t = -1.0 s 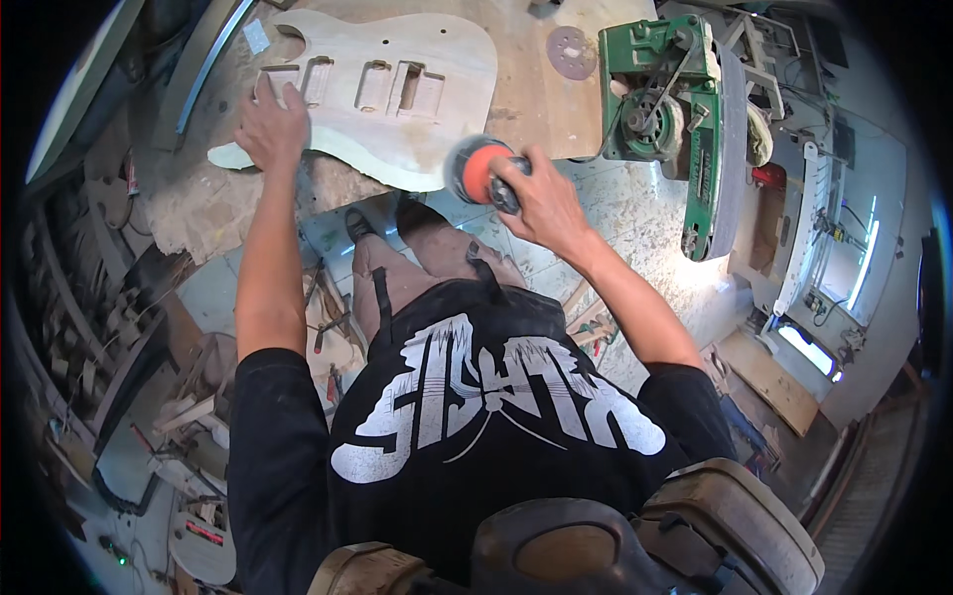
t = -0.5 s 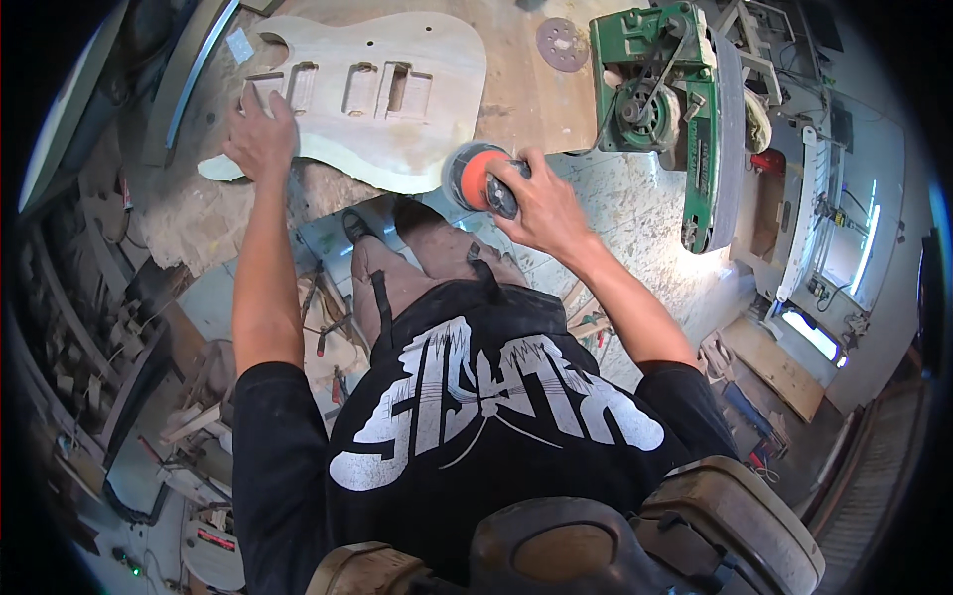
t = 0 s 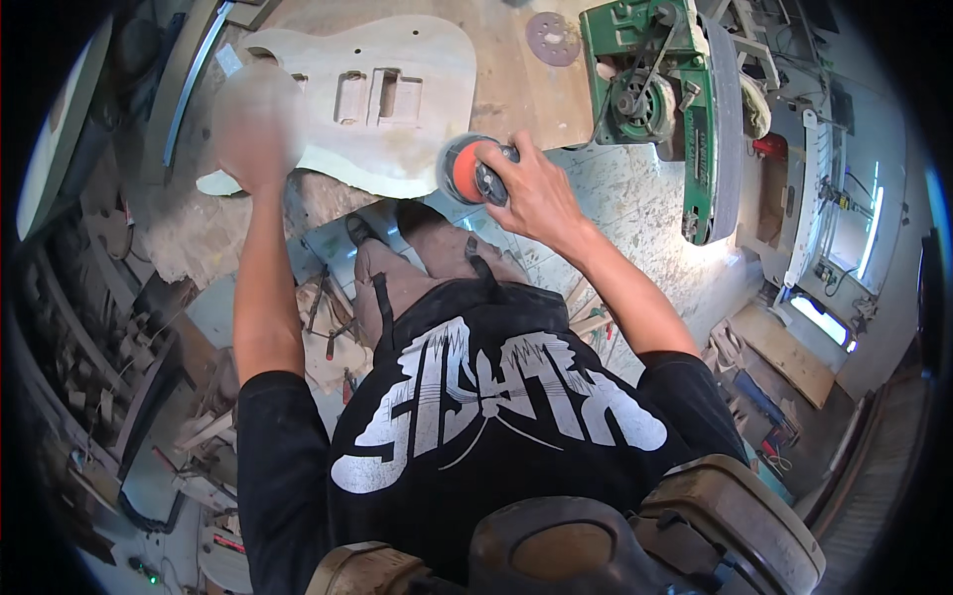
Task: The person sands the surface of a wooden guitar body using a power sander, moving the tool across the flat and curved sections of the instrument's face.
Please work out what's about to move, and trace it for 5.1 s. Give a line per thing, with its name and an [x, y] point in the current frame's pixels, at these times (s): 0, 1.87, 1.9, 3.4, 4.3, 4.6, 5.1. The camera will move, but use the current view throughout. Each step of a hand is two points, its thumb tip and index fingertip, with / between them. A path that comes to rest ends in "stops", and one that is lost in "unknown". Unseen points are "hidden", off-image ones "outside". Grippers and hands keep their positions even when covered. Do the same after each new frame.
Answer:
orange and black orbital sander: [474, 171] [483, 134] [483, 136] [469, 185] [455, 186] [454, 180] [438, 162]
right hand: [498, 199]/[487, 157] [509, 156]/[491, 108] [510, 158]/[492, 111] [489, 217]/[477, 175] [476, 220]/[457, 178] [475, 219]/[454, 177] [463, 197]/[442, 155]

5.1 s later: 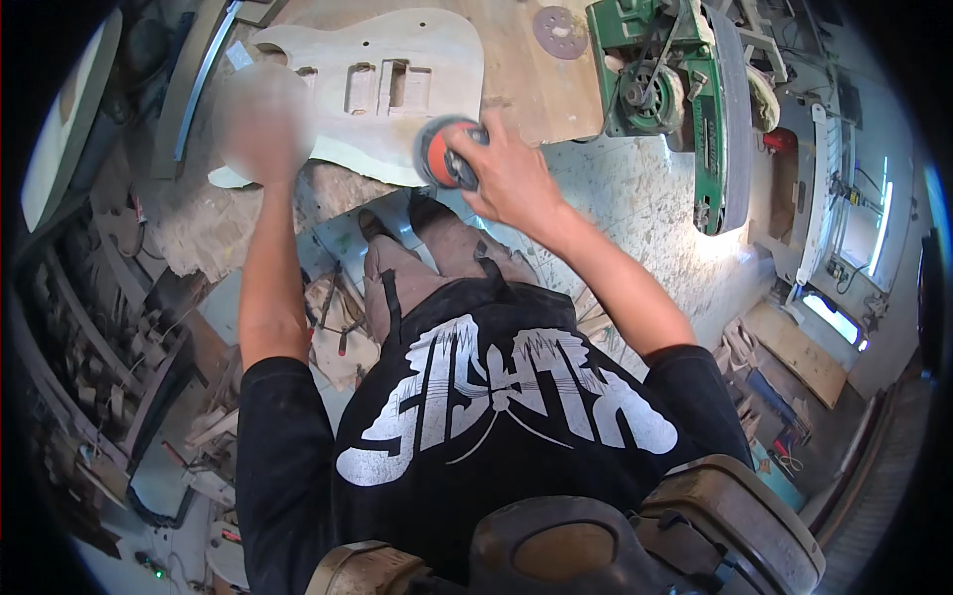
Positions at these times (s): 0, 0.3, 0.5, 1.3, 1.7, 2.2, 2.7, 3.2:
orange and black orbital sander: [448, 153] [465, 156] [456, 140] [525, 187] [492, 166] [485, 166] [488, 166] [480, 149]
right hand: [474, 188]/[452, 146] [488, 189]/[465, 144] [483, 175]/[463, 126] [538, 203]/[528, 159] [512, 197]/[498, 158] [507, 198]/[494, 156] [511, 195]/[497, 152] [504, 180]/[490, 134]

